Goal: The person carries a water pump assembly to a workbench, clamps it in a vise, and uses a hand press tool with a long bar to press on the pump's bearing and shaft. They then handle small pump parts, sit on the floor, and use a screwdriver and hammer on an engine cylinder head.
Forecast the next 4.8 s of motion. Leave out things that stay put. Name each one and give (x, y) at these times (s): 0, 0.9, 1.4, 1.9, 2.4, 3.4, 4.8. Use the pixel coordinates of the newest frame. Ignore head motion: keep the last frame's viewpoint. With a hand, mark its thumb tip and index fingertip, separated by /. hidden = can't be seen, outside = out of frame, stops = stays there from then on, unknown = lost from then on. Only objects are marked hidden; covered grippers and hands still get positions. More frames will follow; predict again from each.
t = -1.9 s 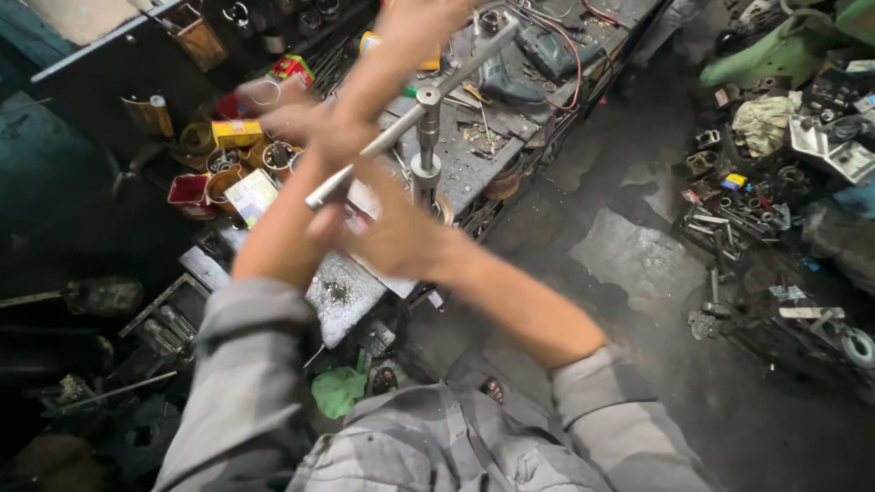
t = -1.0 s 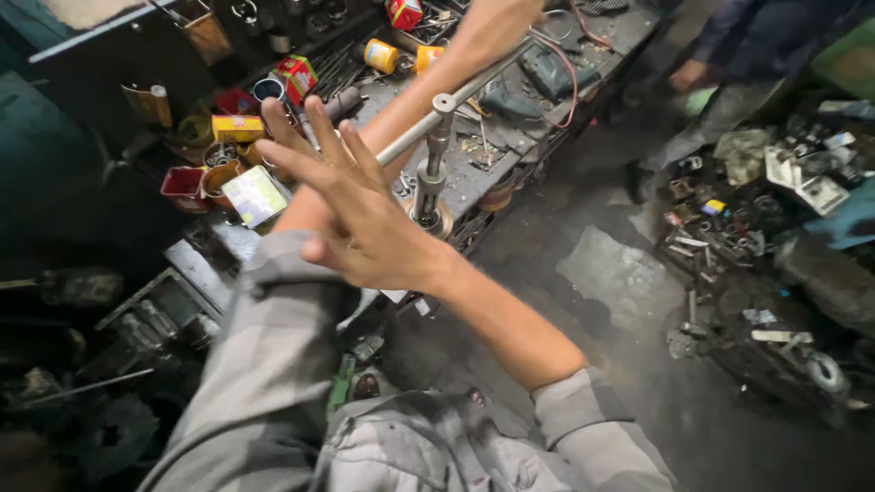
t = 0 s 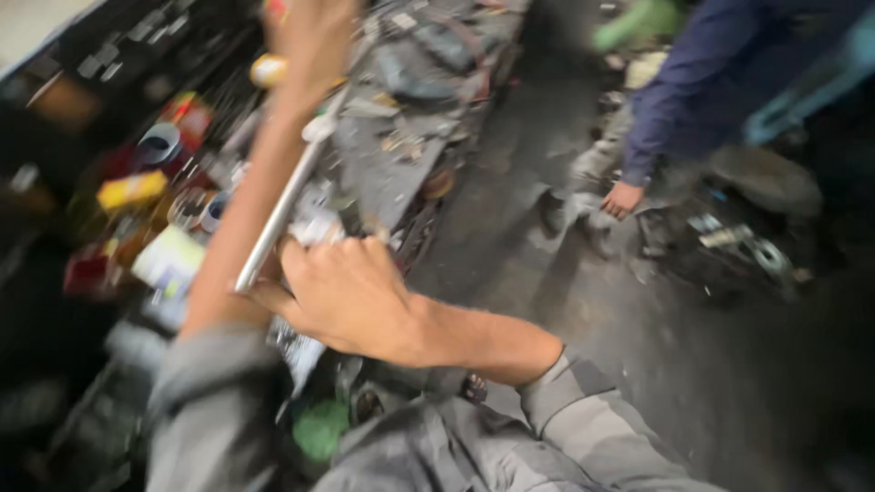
left hand: outside (314, 1)/outside (335, 208)/(315, 153) outside (275, 195)/(282, 147) (316, 111)/(272, 64) (342, 137)/(319, 68)
right hand: (250, 292)/(303, 279) (298, 264)/(278, 187) (360, 10)/outside (386, 218)/(395, 190) (398, 112)/(398, 94) (397, 222)/(395, 209) (346, 237)/(353, 209)

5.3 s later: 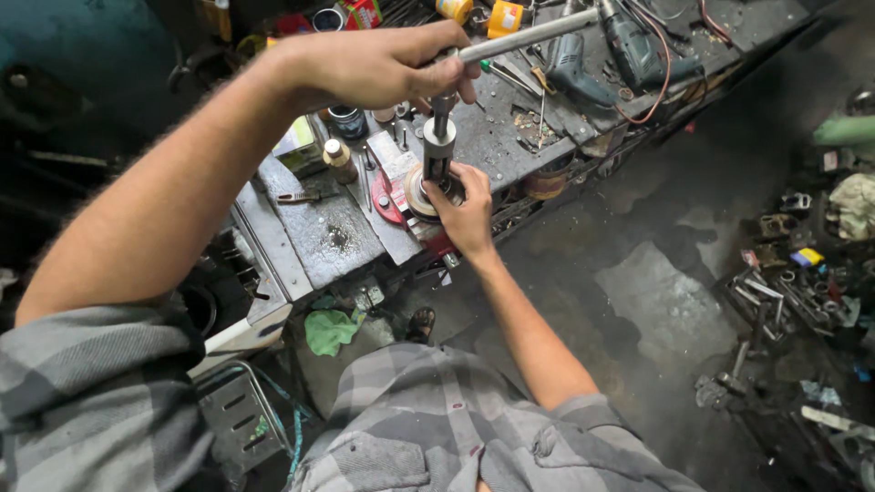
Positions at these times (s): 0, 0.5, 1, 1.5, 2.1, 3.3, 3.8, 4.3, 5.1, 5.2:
steel T-handle socket wrench: (444, 89) (447, 82) (448, 93) (442, 118) (443, 83) (536, 152) (550, 190) (486, 129) (469, 69) (461, 72)
small metal nut: hidden hidden hidden hidden hidden hidden hidden hidden (585, 104) (602, 86)
left hand: (463, 77)/(476, 71) (419, 102)/(476, 88) (424, 112)/(466, 90) (428, 97)/(467, 76) (436, 46)/(462, 62) (519, 119)/(535, 124) (535, 151)/(551, 165) (463, 107)/(478, 115) (468, 68)/(457, 54) (469, 65)/(459, 51)
right hand: (426, 188)/(444, 166) (415, 181)/(437, 149) (415, 182)/(425, 163) (414, 181)/(425, 165) (421, 173)/(435, 159) (584, 212)/(583, 205) (627, 265)/(608, 282) (571, 170)/(558, 183) (600, 93)/(584, 96) (619, 81)/(602, 80)

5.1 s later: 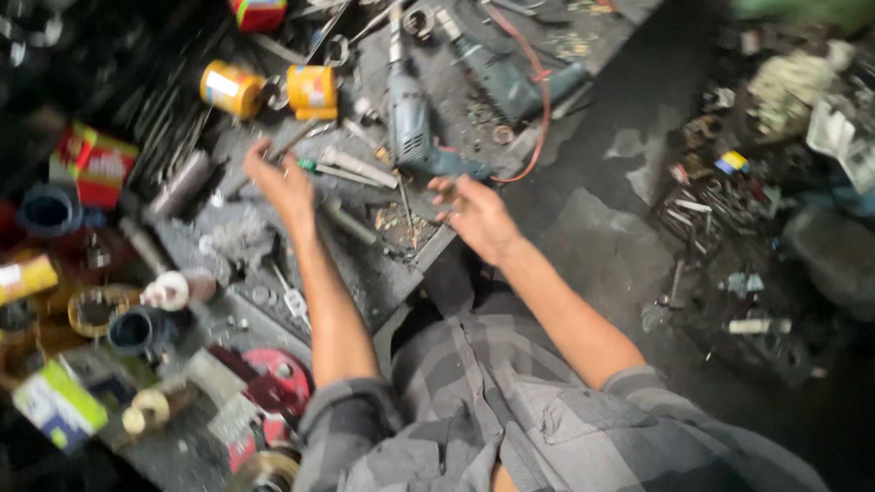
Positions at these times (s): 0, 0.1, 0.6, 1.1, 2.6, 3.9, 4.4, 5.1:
steel shaft assembly with round body and bearing: (271, 474) (271, 474) (271, 474) (271, 474) (271, 474) (266, 469) (269, 452) (278, 453)
small metal nut: (446, 200) (460, 175) (457, 163) (430, 242) hidden hidden hidden hidden
thin steel vise handle: (339, 469) (339, 469) (339, 469) (339, 469) (362, 444) (346, 440) (368, 430) outside
left hand: (286, 150)/(262, 139) (286, 144)/(263, 131) (412, 198)/(403, 176) (441, 251)/(420, 242) (374, 416)/(357, 444) (330, 412)/(346, 404) (371, 384)/(379, 383) outside
right hand: (461, 181)/(442, 187) (480, 164)/(458, 166) (464, 174)/(454, 172) (441, 250)/(428, 247) (271, 305)/(268, 301) outside (247, 482)/(237, 476) (258, 482)/(245, 481)

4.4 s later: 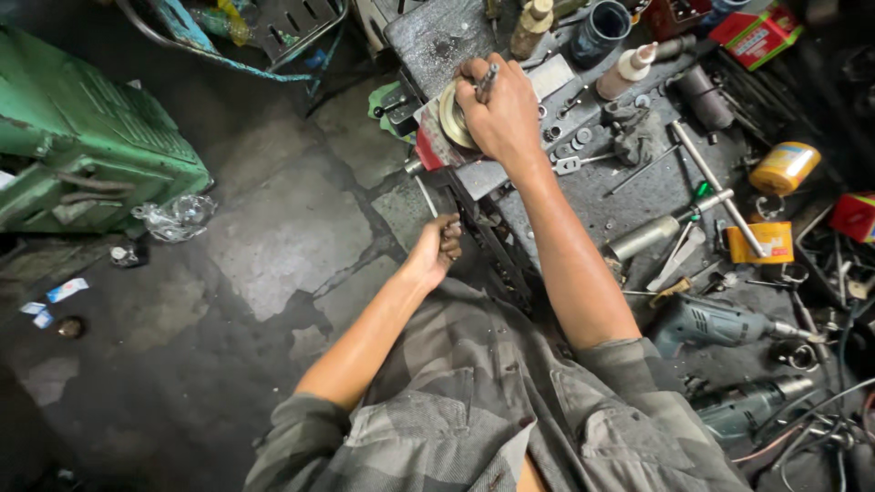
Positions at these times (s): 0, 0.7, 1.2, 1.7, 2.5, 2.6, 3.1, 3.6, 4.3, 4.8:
steel shaft assembly with round body and bearing: (468, 109) (471, 115) (504, 160) (635, 319) (618, 481) (608, 479) (504, 451) (462, 467) outside outside
thin steel vise handle: (427, 198) (387, 131) (375, 120) (375, 120) (375, 120) (375, 120) (375, 120) hidden hidden hidden
left hand: (456, 210)/(454, 218) (333, 73)/(361, 88) (412, 237)/(404, 251) (379, 297)/(367, 311) (586, 459)/(630, 444) (578, 448)/(612, 439) (509, 402)/(551, 391) (448, 460)/(471, 447) outside outside
right hand: (462, 86)/(463, 77) (462, 96)/(462, 84) (516, 150)/(512, 129) (666, 304)/(662, 299) outside/(646, 477) outside/(629, 476) (519, 475)/(519, 441) outside/(483, 476) outside outside

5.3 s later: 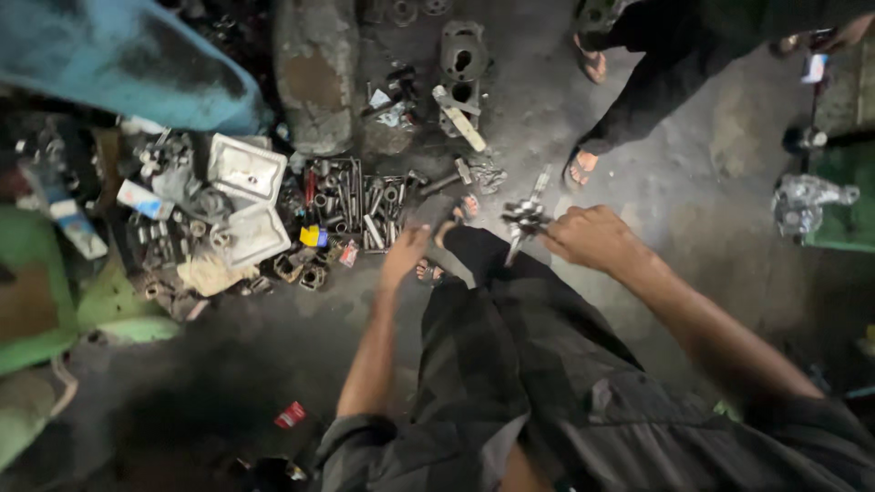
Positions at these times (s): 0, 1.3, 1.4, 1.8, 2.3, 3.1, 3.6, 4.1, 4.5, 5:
steel shaft assembly with round body and bearing: (526, 217) (545, 111) (542, 88) (479, 70) (475, 111) (447, 115) (395, 91) (414, 112) (394, 97) (406, 93)
round metal plate with keyhole slot: (463, 59) (463, 59) (463, 59) (463, 59) (463, 59) (463, 59) (463, 59) (468, 78) (465, 73) (462, 45)
left hand: (431, 219)/(425, 220) outside outside outside (447, 70)/(447, 70) (455, 50)/(472, 51) (446, 66)/(471, 64) (444, 70)/(482, 71) (440, 83)/(474, 80) (459, 67)/(474, 64)
right hand: (550, 244)/(567, 240) (541, 108)/(534, 130) (543, 86)/(536, 110) (473, 66)/(467, 82) (465, 110)/(461, 123) (433, 114)/(424, 117) (412, 66)/(413, 70) (405, 80)/(407, 83) (391, 101)/(395, 109) (404, 95)/(407, 105)

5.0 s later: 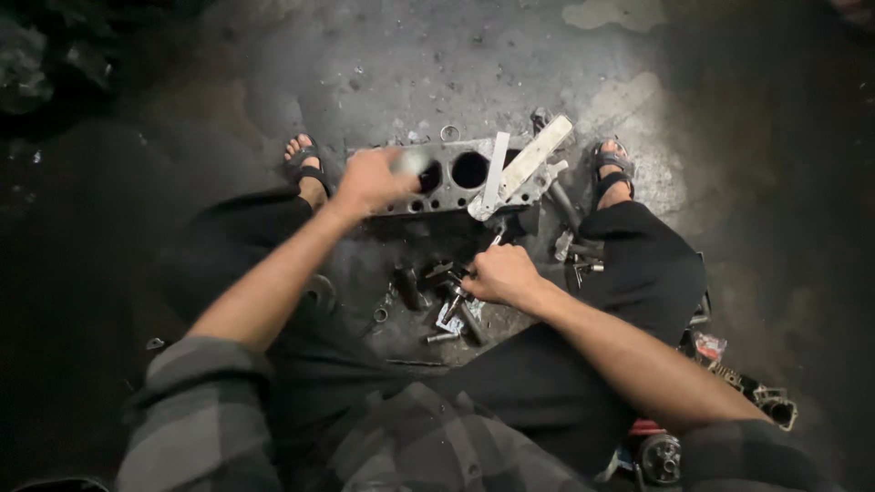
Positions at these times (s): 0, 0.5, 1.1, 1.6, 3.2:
steel shaft assembly with round body and bearing: (465, 280) (429, 285) (362, 185) (367, 175) (416, 190)
round metal plate with keyhole slot: (396, 167) (233, 92) (234, 114) (275, 116) hidden
left hand: (415, 183)/(404, 157) (217, 92)/(234, 87) (231, 101)/(246, 101) (280, 108)/(297, 110) (456, 333)/(442, 332)
right hand: (468, 284)/(480, 277) (439, 276)/(448, 269) (378, 168)/(401, 159) (414, 179)/(419, 140) (492, 173)/(493, 164)

